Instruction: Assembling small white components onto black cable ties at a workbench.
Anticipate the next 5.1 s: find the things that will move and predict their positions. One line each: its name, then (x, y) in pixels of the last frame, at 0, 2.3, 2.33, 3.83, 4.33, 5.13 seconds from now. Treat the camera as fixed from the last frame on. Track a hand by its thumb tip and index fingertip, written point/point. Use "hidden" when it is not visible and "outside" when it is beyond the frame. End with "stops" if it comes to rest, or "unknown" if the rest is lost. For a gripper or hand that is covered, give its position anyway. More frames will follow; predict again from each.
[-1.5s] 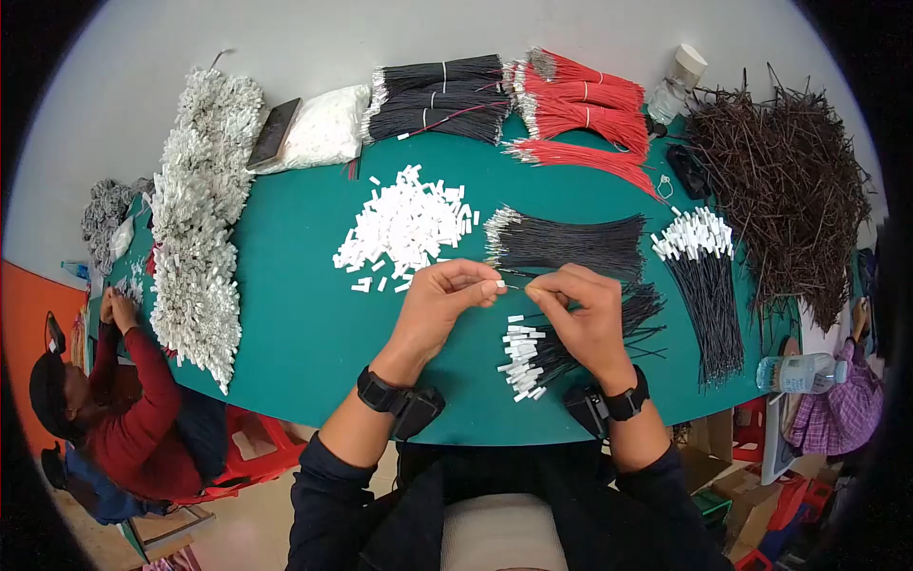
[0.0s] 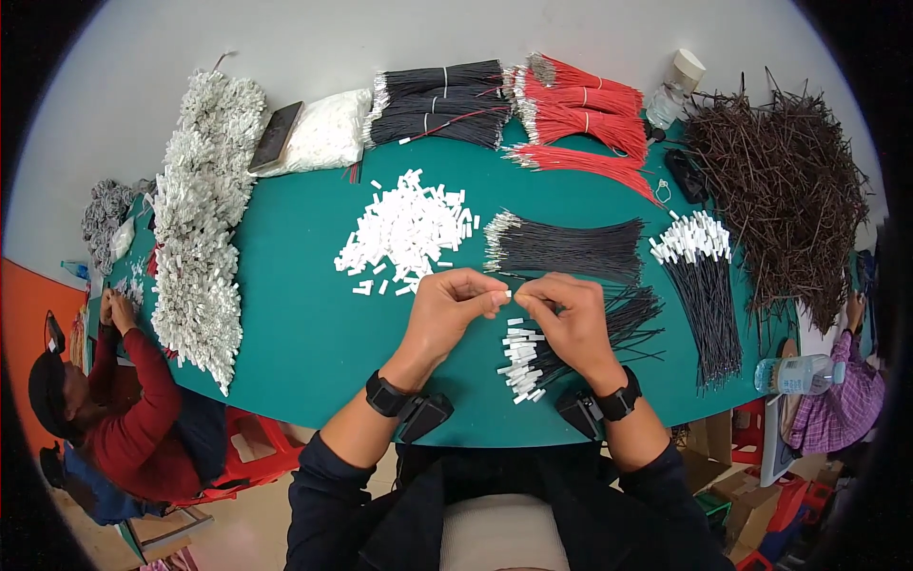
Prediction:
small white connector: (505, 294) (484, 271) (484, 270) (497, 283) (501, 287) (506, 293)
thin black wire: (515, 295) (536, 266) (536, 264) (520, 285) (518, 287) (515, 293)
left hand: (500, 295)/(502, 289) (475, 267)/(482, 260) (476, 268)/(482, 261) (490, 281)/(493, 275) (495, 287)/(496, 282) (500, 293)/(501, 289)
right hand: (522, 297)/(522, 291) (548, 269)/(550, 264) (546, 271)/(548, 265) (531, 290)/(533, 284) (528, 291)/(531, 287) (523, 295)/(525, 292)

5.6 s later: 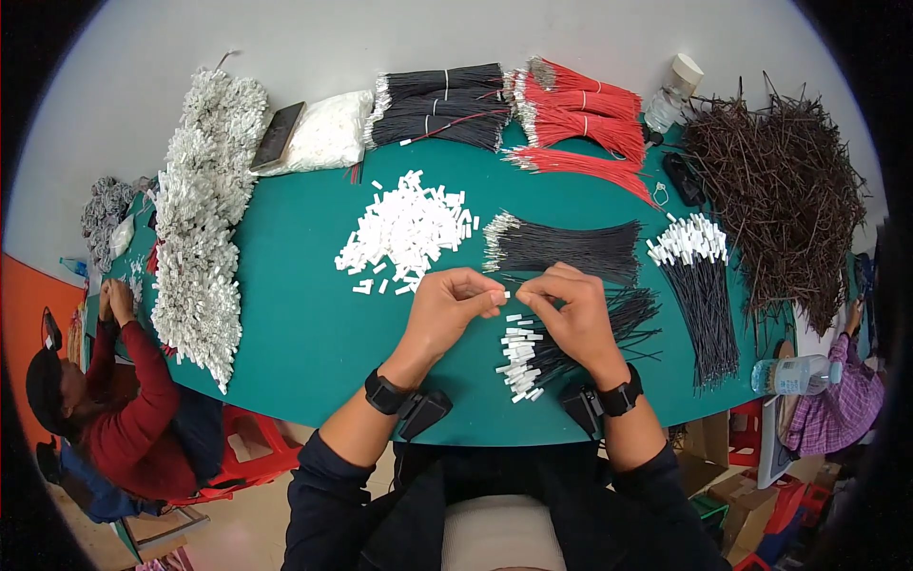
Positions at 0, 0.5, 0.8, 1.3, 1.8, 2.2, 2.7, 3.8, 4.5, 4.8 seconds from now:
small white connector: (505, 294) (516, 318) (513, 317) (513, 317) (513, 317) (513, 317) (513, 317) (513, 317) (513, 317) hidden
thin black wire: (515, 295) (545, 315) hidden hidden hidden hidden hidden hidden hidden hidden
small white connector: hidden hidden hidden (444, 289) (489, 273) (495, 281) (495, 285) (498, 290) (507, 295) (516, 316)
thin black wire: hidden hidden hidden (530, 283) (536, 268) (531, 284) (524, 283) (519, 291) (515, 294) (539, 316)
left hand: (500, 293)/(500, 292) (507, 313)/(502, 305) (439, 289)/(435, 277) (437, 293)/(436, 285) (482, 278)/(492, 275) (488, 282)/(496, 275) (487, 287)/(496, 281) (493, 289)/(498, 285) (502, 295)/(506, 290) (509, 315)/(513, 302)
right hand: (525, 298)/(528, 293) (542, 289)/(542, 278) (536, 285)/(540, 280) (538, 283)/(542, 280) (545, 272)/(542, 263) (531, 288)/(534, 280) (532, 289)/(535, 283) (530, 293)/(530, 287) (522, 297)/(524, 292) (534, 301)/(537, 292)

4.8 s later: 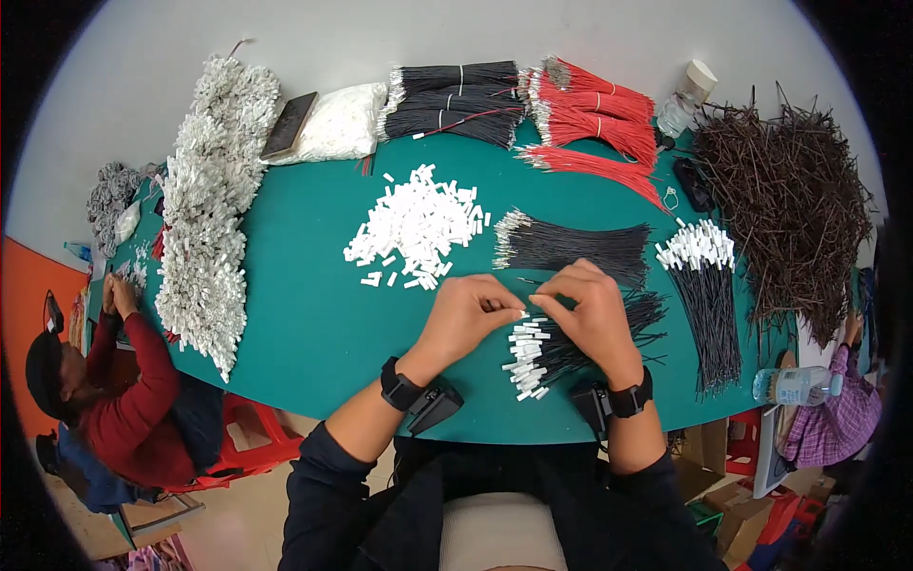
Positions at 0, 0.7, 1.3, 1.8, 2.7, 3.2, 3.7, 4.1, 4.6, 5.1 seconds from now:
small white connector: hidden (450, 268) (504, 289) (507, 294) (511, 290) (504, 280) (507, 283) (510, 287) (514, 292) (518, 294)
left hand: (517, 313)/(521, 300) (443, 274)/(442, 263) (498, 288)/(498, 283) (502, 287)/(503, 290) (503, 285)/(507, 281) (496, 279)/(500, 270) (499, 282)/(503, 274) (501, 286)/(505, 280) (504, 293)/(506, 287) (511, 293)/(513, 289)

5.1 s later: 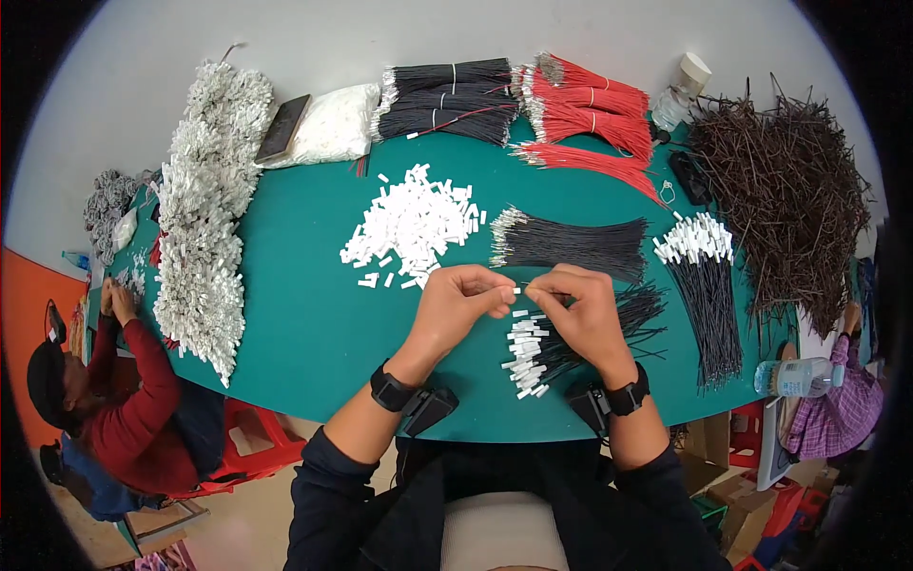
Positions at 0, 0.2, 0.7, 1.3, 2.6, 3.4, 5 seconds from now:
thin black wire: (524, 291) (546, 301) hidden hidden hidden hidden hidden
small white connector: hidden hidden hidden (461, 246) (501, 276) (500, 278) (506, 284)
thin black wire: hidden hidden (540, 285) (533, 275) (536, 281) (529, 281) (519, 288)
left hand: (509, 290)/(510, 286) (516, 303)/(514, 297) (460, 257)/(458, 241) (461, 256)/(460, 240) (492, 271)/(498, 267) (492, 274)/(496, 269) (499, 282)/(502, 280)
right hand: (535, 294)/(535, 289) (549, 287)/(553, 280) (551, 285)/(555, 285) (543, 279)/(545, 274) (537, 285)/(538, 278) (538, 288)/(539, 280) (529, 292)/(531, 287)

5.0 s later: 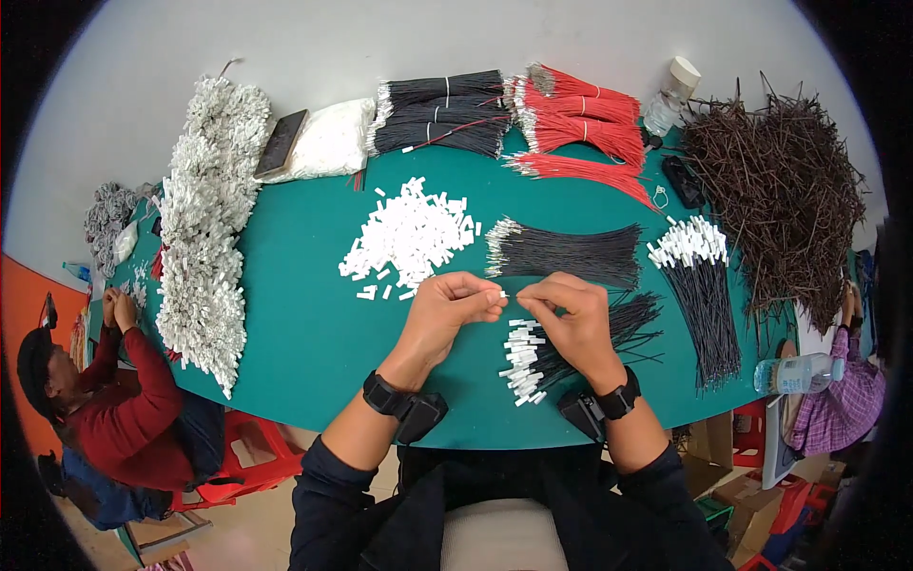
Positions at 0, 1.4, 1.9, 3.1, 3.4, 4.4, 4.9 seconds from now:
small white connector: (502, 294) (522, 320) (533, 326) hidden hidden hidden hidden
thin black wire: (515, 297) (548, 319) (564, 320) hidden hidden hidden hidden
small white connector: hidden hidden hidden (443, 266) (491, 283) (498, 292) (496, 291)
left hand: (496, 292)/(498, 290) (518, 318)/(513, 314) (515, 321)/(511, 311) (448, 267)/(448, 255) (482, 278)/(494, 280) (495, 291)/(505, 285) (491, 287)/(500, 280)
right hand: (525, 301)/(527, 296) (538, 304)/(557, 310) (565, 280)/(569, 269) (537, 295)/(536, 290) stops

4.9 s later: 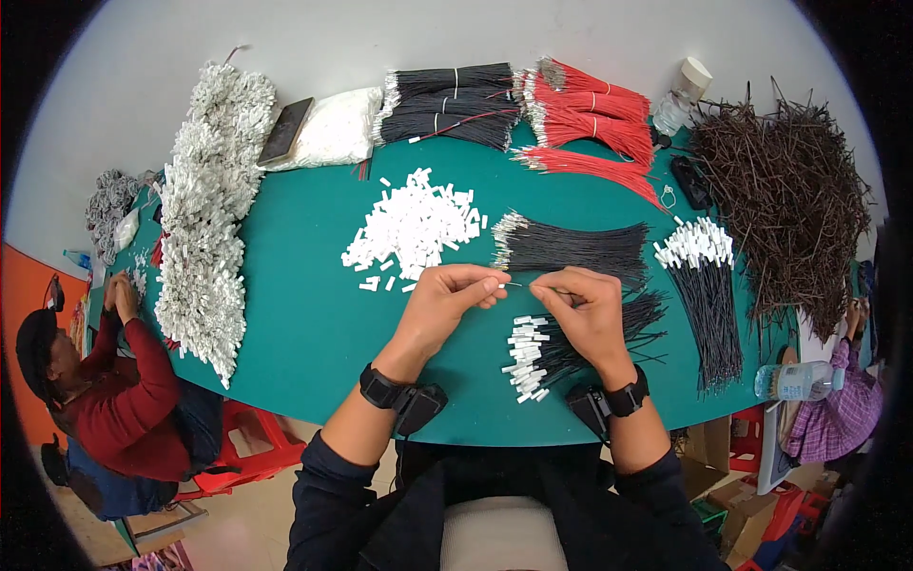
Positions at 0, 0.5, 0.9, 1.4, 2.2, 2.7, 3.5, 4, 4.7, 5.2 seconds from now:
small white connector: (501, 285) (500, 281) (502, 283) (504, 286) (508, 291) (512, 296) (533, 321) hidden hidden hidden
thin black wire: (528, 285) (529, 288) (529, 288) (528, 290) (523, 293) (521, 296) (559, 317) hidden hidden hidden
small white connector: hidden hidden hidden hidden hidden hidden hidden hidden (432, 271) (495, 279)
left hand: (496, 281)/(504, 274) (496, 284)/(501, 273) (496, 285)/(500, 277) (497, 288)/(501, 280) (501, 293)/(504, 289) (506, 296)/(510, 290) (517, 316)/(516, 307) (450, 272)/(446, 257) (436, 274)/(435, 265) (489, 273)/(498, 275)
right hand: (537, 291)/(537, 282) (537, 289)/(540, 286) (538, 290)/(542, 288) (536, 292)/(539, 288) (533, 294)/(535, 289) (527, 295)/(530, 289) (567, 303)/(579, 301) (560, 273)/(558, 263) (548, 277)/(545, 270) (537, 287)/(538, 277)

